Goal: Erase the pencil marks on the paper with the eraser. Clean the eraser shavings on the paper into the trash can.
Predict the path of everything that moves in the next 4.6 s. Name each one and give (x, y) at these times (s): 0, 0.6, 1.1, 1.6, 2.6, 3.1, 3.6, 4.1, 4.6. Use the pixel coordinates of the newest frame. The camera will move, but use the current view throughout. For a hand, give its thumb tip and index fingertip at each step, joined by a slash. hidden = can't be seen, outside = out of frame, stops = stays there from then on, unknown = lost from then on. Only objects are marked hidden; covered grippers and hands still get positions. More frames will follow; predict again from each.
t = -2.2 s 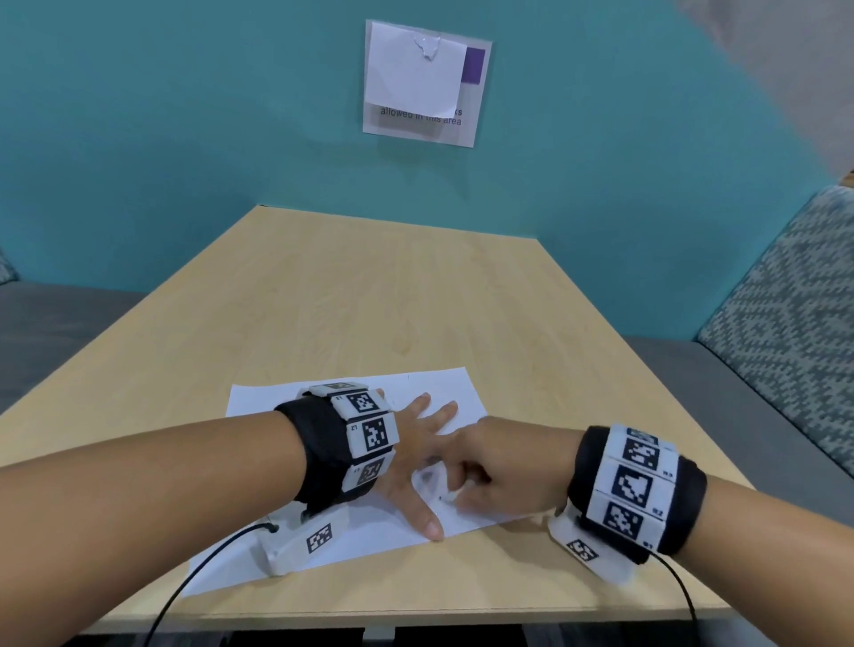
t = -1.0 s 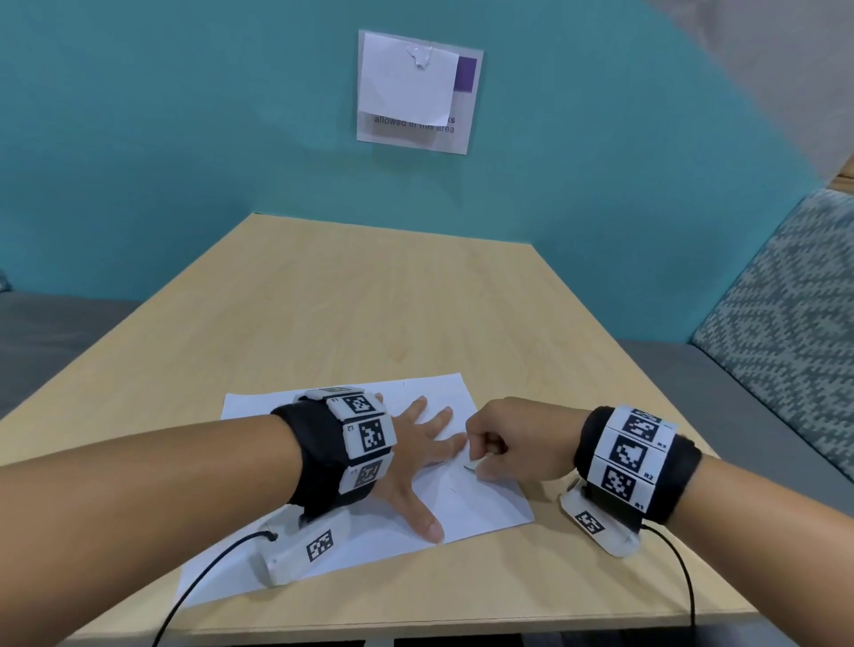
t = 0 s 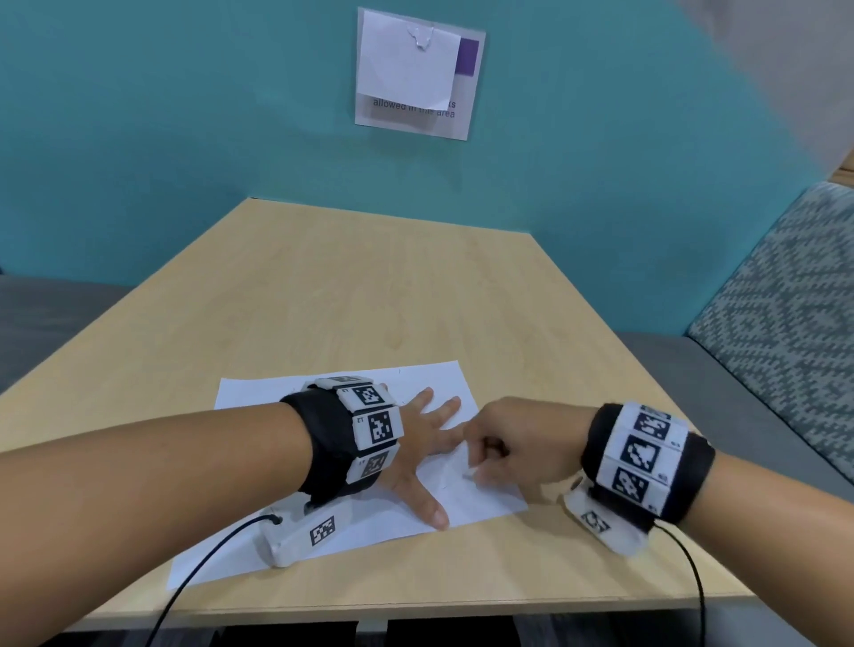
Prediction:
white sheet of paper: (344, 456) (344, 456) (344, 456) (344, 456) (269, 527) outside outside outside outside
small white eraser: (472, 472) (476, 462) (461, 473) (488, 471) (543, 467) (543, 467) hidden hidden hidden
left hand: (439, 525)/(481, 423) (438, 528)/(480, 424) (437, 530)/(479, 439) (428, 538)/(473, 428) (70, 516)/outside outside outside outside outside
right hand: (475, 476)/(480, 472) (478, 464)/(479, 460) (461, 480)/(462, 473) (500, 430)/(501, 411) (414, 543)/(442, 536) (298, 612)/(322, 587) outside outside outside

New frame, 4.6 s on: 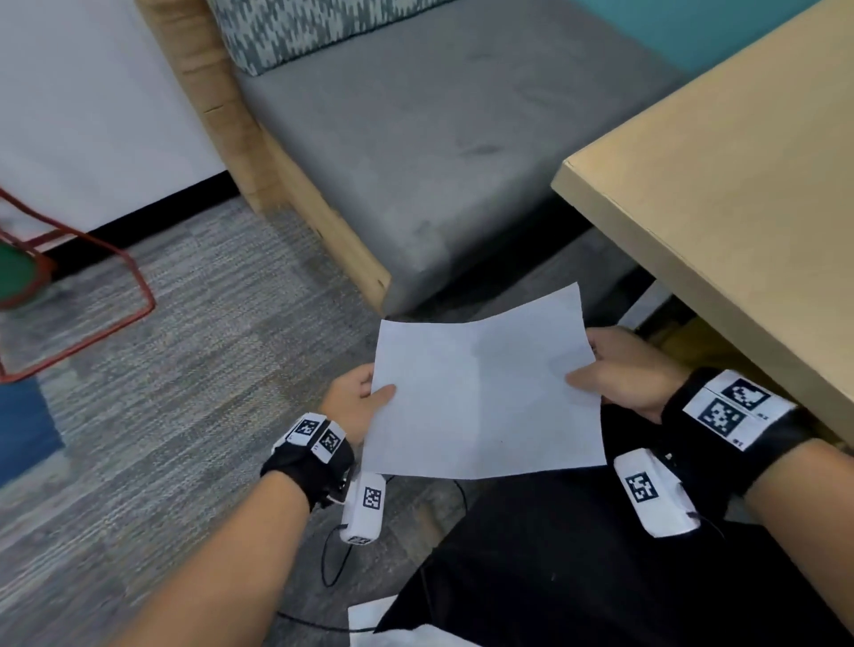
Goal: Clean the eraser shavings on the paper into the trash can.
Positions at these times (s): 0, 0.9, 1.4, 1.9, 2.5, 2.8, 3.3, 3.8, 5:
white sheet of paper: (480, 396) (490, 371) (498, 368) (492, 362) (493, 372) (499, 369) (501, 370) (494, 364) (491, 367)
left hand: (387, 388)/(391, 371) (493, 389)/(492, 353) (499, 386)/(497, 348) (494, 389)/(488, 348) (486, 423)/(477, 421) (497, 366)/(490, 332) (522, 352)/(511, 321) (547, 392)/(526, 330) (495, 369)/(490, 341)
right hand: (559, 379)/(546, 366) (538, 364)/(534, 354) (547, 359)/(544, 348) (537, 361)/(533, 349) (544, 361)/(537, 352) (542, 366)/(536, 356) (542, 365)/(537, 362) (535, 359)/(524, 358) (547, 352)/(523, 345)

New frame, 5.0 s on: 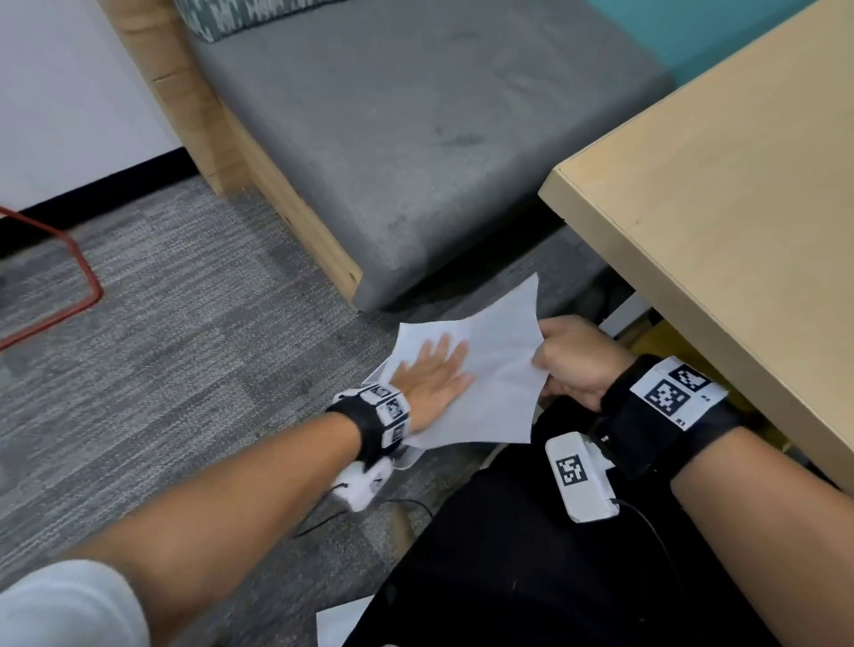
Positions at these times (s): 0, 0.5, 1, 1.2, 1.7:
white sheet of paper: (467, 376) (467, 371) (475, 370) (473, 409) outside
left hand: (471, 378)/(466, 346) (436, 423)/(416, 413) (404, 409)/(388, 402) (371, 368)/(350, 336) outside
right hand: (526, 365)/(501, 356) (533, 360)/(507, 352) (535, 364)/(512, 355) (533, 390)/(501, 373) outside

